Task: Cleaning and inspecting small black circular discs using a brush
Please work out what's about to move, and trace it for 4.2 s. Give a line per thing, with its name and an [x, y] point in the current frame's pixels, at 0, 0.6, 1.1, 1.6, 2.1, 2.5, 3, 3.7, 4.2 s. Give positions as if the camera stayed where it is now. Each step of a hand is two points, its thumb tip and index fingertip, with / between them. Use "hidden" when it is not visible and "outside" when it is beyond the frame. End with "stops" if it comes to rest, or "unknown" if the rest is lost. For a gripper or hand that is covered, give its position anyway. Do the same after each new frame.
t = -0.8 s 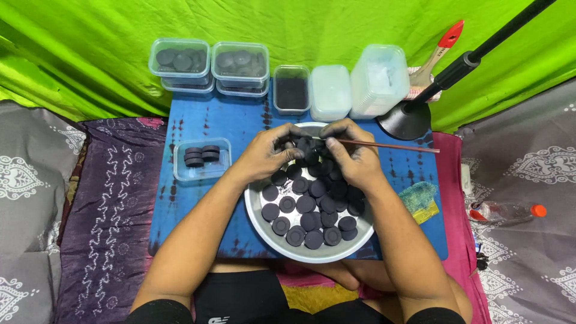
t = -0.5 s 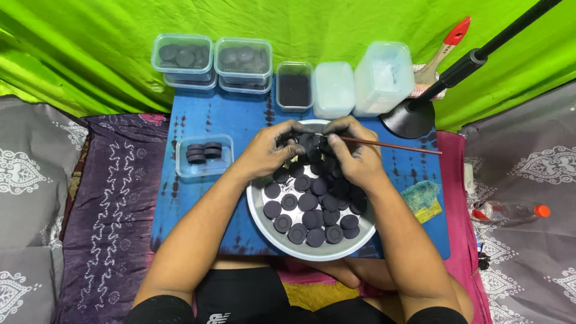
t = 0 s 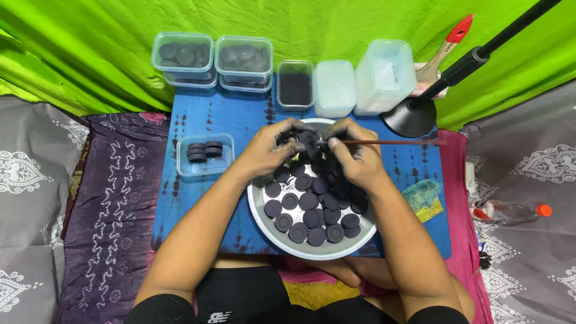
thin red-handled paintbrush: [380, 142] [379, 141] [375, 141] [372, 138] [442, 153] [379, 220] stops
green and yellow scrubbing brush: [423, 200] [423, 200] [423, 200] [423, 200] [423, 200] [423, 200] [423, 200] [423, 198] [441, 179]
right hand: [332, 137]/[327, 140] [334, 133]/[331, 134] [323, 147]/[320, 149] [324, 146]/[322, 149] [388, 124]/[383, 121] [416, 174]/[395, 162] [409, 236]/[425, 216] [407, 219]/[436, 197] [419, 202]/[463, 180]

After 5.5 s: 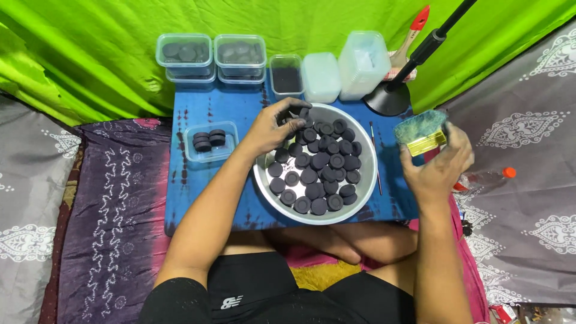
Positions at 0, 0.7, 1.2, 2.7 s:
green and yellow scrubbing brush: [422, 133] [418, 133] [329, 122] [326, 124]
right hand: [404, 148]/[448, 126] [408, 142]/[442, 126] [326, 127]/[336, 103] [320, 126]/[331, 106]

